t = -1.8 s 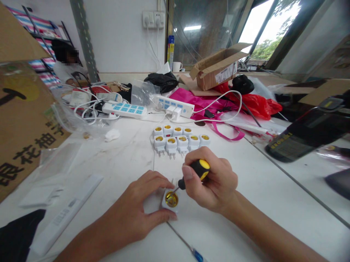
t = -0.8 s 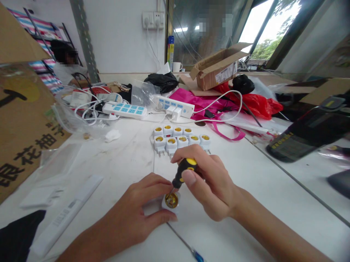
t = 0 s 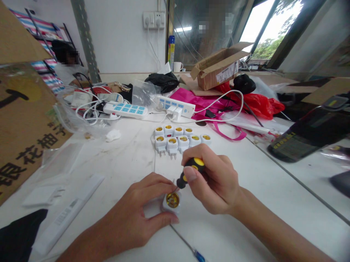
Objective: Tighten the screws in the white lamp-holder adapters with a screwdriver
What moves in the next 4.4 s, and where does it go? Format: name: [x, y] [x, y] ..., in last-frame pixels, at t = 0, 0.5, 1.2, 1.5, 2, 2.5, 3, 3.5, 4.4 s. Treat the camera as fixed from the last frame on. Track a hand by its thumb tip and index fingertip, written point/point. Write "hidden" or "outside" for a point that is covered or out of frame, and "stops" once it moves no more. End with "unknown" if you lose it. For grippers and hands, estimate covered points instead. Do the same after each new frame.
black and yellow screwdriver: [186, 175] [186, 175] [183, 174] [179, 171] [174, 171] [176, 176] [178, 176] [173, 174] [185, 137]
white lamp-holder adapter with brass socket: [172, 203] [173, 205] [173, 205] [173, 205] [173, 205] [171, 204] [172, 206] [171, 203] [167, 190]
left hand: [176, 218]/[180, 196] [175, 194]/[176, 202] [173, 192]/[177, 199] [172, 194]/[176, 197] [171, 193]/[175, 200] [176, 211]/[178, 198] [171, 190]/[174, 202] [171, 214]/[177, 199] [164, 182]/[158, 161]
right hand: [181, 170]/[184, 169] [174, 175]/[183, 173] [168, 185]/[180, 166] [165, 184]/[181, 173] [166, 183]/[177, 167] [159, 199]/[184, 173] [160, 199]/[179, 166] [163, 193]/[175, 169] [202, 120]/[208, 143]

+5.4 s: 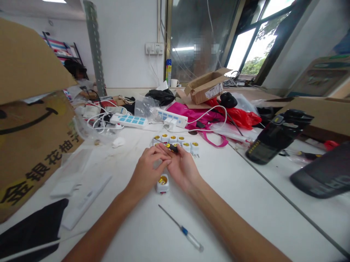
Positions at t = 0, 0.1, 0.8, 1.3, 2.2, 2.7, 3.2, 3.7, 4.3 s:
black and yellow screwdriver: [169, 146] [168, 146] [167, 148] [170, 146] [173, 145] [173, 145] [174, 145] [175, 145] [180, 142]
left hand: [167, 160]/[170, 162] [166, 161]/[168, 164] [159, 158]/[160, 158] [157, 157]/[156, 154] [158, 159]/[159, 159] [158, 161]/[158, 162] [158, 160]/[161, 158] [159, 163]/[163, 160] [163, 162]/[162, 155]
right hand: [175, 145]/[163, 142] [174, 145]/[162, 141] [174, 140]/[170, 144] [176, 139]/[176, 142] [179, 138]/[180, 137] [177, 140]/[179, 136] [179, 138]/[179, 137] [179, 138]/[179, 132] [186, 135]/[187, 127]

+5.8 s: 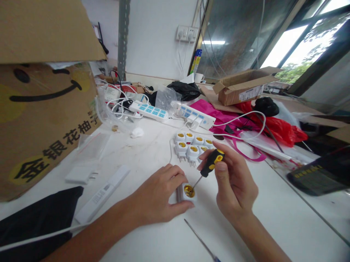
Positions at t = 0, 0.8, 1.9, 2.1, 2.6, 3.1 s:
left hand: [191, 207]/[188, 190] [191, 207]/[193, 187] [193, 205]/[198, 191] stops
right hand: [218, 165]/[216, 144] [211, 166]/[212, 146] [205, 169]/[208, 150] [204, 166]/[214, 151] [199, 167]/[218, 152] [204, 166]/[215, 151]

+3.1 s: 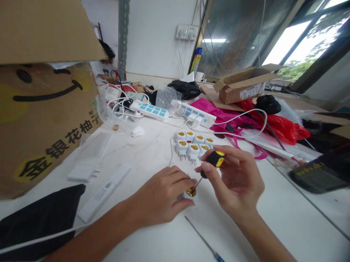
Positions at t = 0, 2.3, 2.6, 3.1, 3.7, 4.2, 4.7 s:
black and yellow screwdriver: [208, 167] hidden [245, 207] [245, 207] hidden hidden hidden
thin screwdriver with clear blue handle: [214, 253] [214, 253] [228, 242] [222, 160] [217, 169] [214, 171] [214, 171]
left hand: [196, 203]/[199, 189] [187, 195]/[200, 181] [188, 196]/[199, 181] [185, 197]/[195, 180] [186, 198]/[198, 182] stops

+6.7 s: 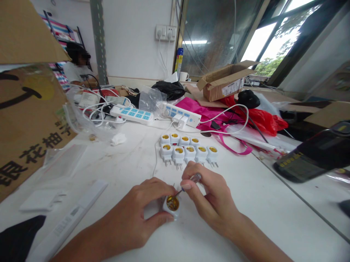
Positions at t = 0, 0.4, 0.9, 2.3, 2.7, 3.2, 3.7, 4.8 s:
thin screwdriver with clear blue handle: [185, 187] [182, 186] [177, 185] [179, 187] [180, 184] [178, 187] [179, 186] [181, 183]
white lamp-holder adapter with brass socket: [172, 206] [171, 205] [171, 206] [172, 205] [173, 205] [174, 204] [174, 204] [167, 196]
left hand: [170, 217]/[178, 200] [170, 216]/[180, 197] [170, 216]/[179, 194] [170, 213]/[180, 199] [172, 212]/[182, 200] [173, 211]/[180, 195] [172, 210]/[180, 196] [167, 200]/[175, 189]
right hand: [180, 180]/[186, 190] [177, 184]/[173, 165] [181, 184]/[168, 171] [171, 196]/[176, 185] [170, 190]/[180, 182] [177, 193]/[170, 179] [174, 191]/[170, 181] [184, 180]/[186, 170]

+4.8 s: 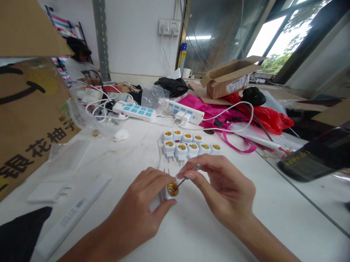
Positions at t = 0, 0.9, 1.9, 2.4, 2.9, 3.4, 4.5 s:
left hand: [171, 196]/[178, 185] [171, 196]/[178, 184] [173, 201]/[181, 188] stops
right hand: [188, 176]/[192, 165] [188, 180]/[186, 170] [185, 181]/[182, 167] [184, 181]/[181, 168] [185, 180]/[185, 168] [185, 178]/[183, 170] [182, 179]/[181, 162]

